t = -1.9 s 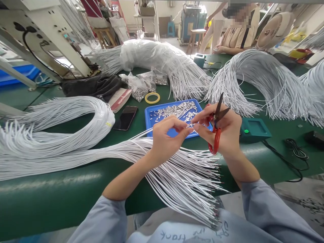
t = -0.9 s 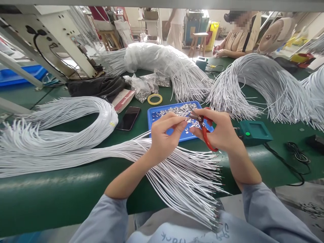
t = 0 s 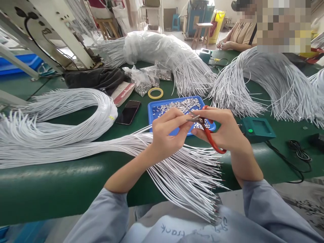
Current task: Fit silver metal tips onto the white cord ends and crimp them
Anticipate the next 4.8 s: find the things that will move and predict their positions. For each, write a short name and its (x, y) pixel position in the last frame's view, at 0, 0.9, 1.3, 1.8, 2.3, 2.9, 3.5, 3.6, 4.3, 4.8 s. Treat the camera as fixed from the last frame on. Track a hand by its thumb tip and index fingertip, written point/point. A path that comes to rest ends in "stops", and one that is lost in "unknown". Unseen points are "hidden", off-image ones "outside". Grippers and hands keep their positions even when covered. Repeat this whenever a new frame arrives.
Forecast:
red-handled scissors: (206, 127) (225, 118) (225, 125) (223, 125) (224, 124) (223, 124) (225, 126) (223, 125) (204, 109) (203, 107)
white cord: (147, 128) (150, 128) (150, 128) (151, 128) (151, 127) (149, 128) (151, 128) (150, 128) (152, 148) (154, 145)
left hand: (192, 120)/(198, 121) (198, 127)/(195, 131) (200, 129)/(196, 133) (198, 129)/(198, 133) (199, 127)/(199, 132) (198, 126)/(197, 129) (205, 133)/(198, 141) (206, 132)/(195, 142) (221, 178)/(210, 179) (208, 162)/(207, 164)
right hand: (190, 132)/(186, 117) (200, 120)/(205, 110) (197, 128)/(204, 115) (197, 127)/(203, 117) (198, 125)/(206, 117) (201, 124)/(206, 118) (201, 128)/(208, 122) (200, 127)/(207, 122) (196, 109)/(193, 106) (203, 108)/(197, 106)

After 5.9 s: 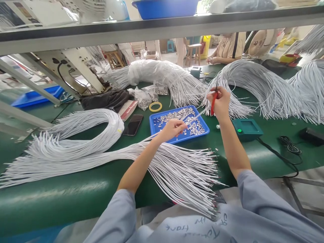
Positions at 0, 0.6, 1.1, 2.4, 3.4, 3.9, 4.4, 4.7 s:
red-handled scissors: (214, 101) (205, 112) (203, 119) (202, 119) (191, 128) (191, 129) (192, 129) (201, 122)
left hand: (188, 127)/(186, 133) (190, 128)/(192, 132) (193, 130)/(189, 130) (188, 127)/(187, 130) (181, 125)/(186, 130) (181, 126)/(185, 130) (179, 125)/(184, 128) (182, 127)/(185, 130)
right hand: (207, 95)/(210, 92) (190, 113)/(195, 107) (184, 128)/(191, 118) (185, 122)/(189, 115) (184, 131)/(178, 122) (183, 133)/(177, 124) (183, 131)/(178, 123) (185, 126)/(187, 117)

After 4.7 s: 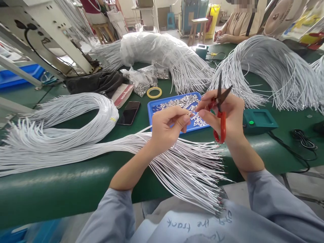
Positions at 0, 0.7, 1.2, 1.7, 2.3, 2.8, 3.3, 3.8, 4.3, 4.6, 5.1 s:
red-handled scissors: (220, 110) (217, 111) (207, 114) (198, 113) (198, 116) (211, 106) (217, 107) (221, 104) (204, 114) (197, 116) (197, 117)
left hand: (192, 116)/(194, 121) (191, 114)/(194, 118) (189, 108)/(190, 115) (189, 109)/(188, 116) (190, 107)/(187, 115) (186, 104)/(186, 112) (196, 114)/(196, 117) (198, 115)/(197, 118) (184, 106)/(187, 108) (186, 109)/(191, 109) (188, 112)/(195, 114)
right hand: (195, 115)/(199, 104) (193, 114)/(201, 107) (191, 113)/(192, 105) (188, 112)/(185, 106) (187, 115)/(186, 111) (191, 111)/(195, 106) (193, 112)/(197, 101) (196, 110)/(202, 100) (184, 117)/(188, 105) (185, 118)/(183, 109) (187, 121)/(181, 111)

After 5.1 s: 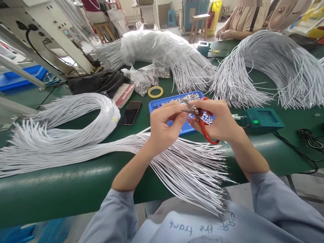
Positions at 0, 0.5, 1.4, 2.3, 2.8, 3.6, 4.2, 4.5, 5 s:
red-handled scissors: (200, 117) (220, 111) (227, 113) (222, 117) (211, 100) (212, 90) (239, 87) (276, 76) (235, 97)
white cord: (146, 130) (140, 133) (150, 129) (147, 130) (151, 142) hidden hidden hidden hidden
white cord: hidden hidden hidden hidden hidden (148, 128) (148, 128) (153, 132) (155, 136)
left hand: (190, 113)/(198, 115) (183, 107)/(185, 112) (206, 123)/(201, 130) (207, 123)/(197, 124) (217, 142)/(211, 145) (170, 118)/(168, 117) (172, 120)/(172, 123) (205, 133)/(196, 140) (215, 135)/(213, 138)
right hand: (189, 122)/(183, 111) (197, 112)/(198, 103) (202, 119)/(210, 110) (196, 118)/(202, 107) (195, 102)/(197, 93) (201, 82)/(199, 85) (225, 77)/(221, 76) (265, 61)/(256, 62) (210, 105)/(214, 89)

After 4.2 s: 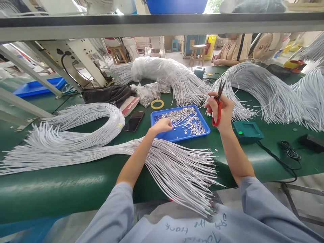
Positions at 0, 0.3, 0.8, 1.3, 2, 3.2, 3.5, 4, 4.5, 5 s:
red-handled scissors: (218, 105) (239, 98) (212, 111) (208, 119) (207, 119) (199, 124) (193, 127) stops
white cord: (149, 135) (154, 137) (156, 137) (156, 134) (157, 134) (150, 135) stops
left hand: (171, 129)/(170, 131) (196, 140)/(190, 146) (199, 137)/(199, 141) (197, 130)/(194, 132) (195, 128)/(190, 137) (185, 121)/(184, 121) (182, 121)/(184, 121) (185, 123)/(189, 125) (185, 124)/(190, 128) (186, 125)/(190, 129)
right hand: (207, 98)/(206, 96) (230, 89)/(228, 89) (196, 116)/(199, 105) (188, 127)/(193, 114) (190, 126)/(193, 114) (190, 122)/(187, 112) (187, 126)/(182, 117) (185, 129)/(181, 120) (187, 129)/(182, 121) (187, 131)/(182, 123)

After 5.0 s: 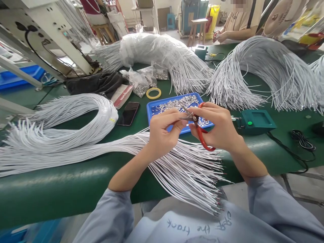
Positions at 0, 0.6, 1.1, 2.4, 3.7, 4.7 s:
red-handled scissors: (198, 124) (219, 114) (219, 117) (218, 115) (196, 104) (241, 92)
left hand: (190, 120)/(196, 124) (192, 122)/(191, 127) (200, 126)/(196, 129) (200, 123)/(195, 126) (195, 125)/(196, 128) (172, 120)/(173, 121)
right hand: (191, 125)/(184, 116) (197, 119)/(201, 107) (197, 120)/(199, 110) (195, 117)/(201, 105) (193, 102)/(189, 96) (218, 93)/(223, 85)

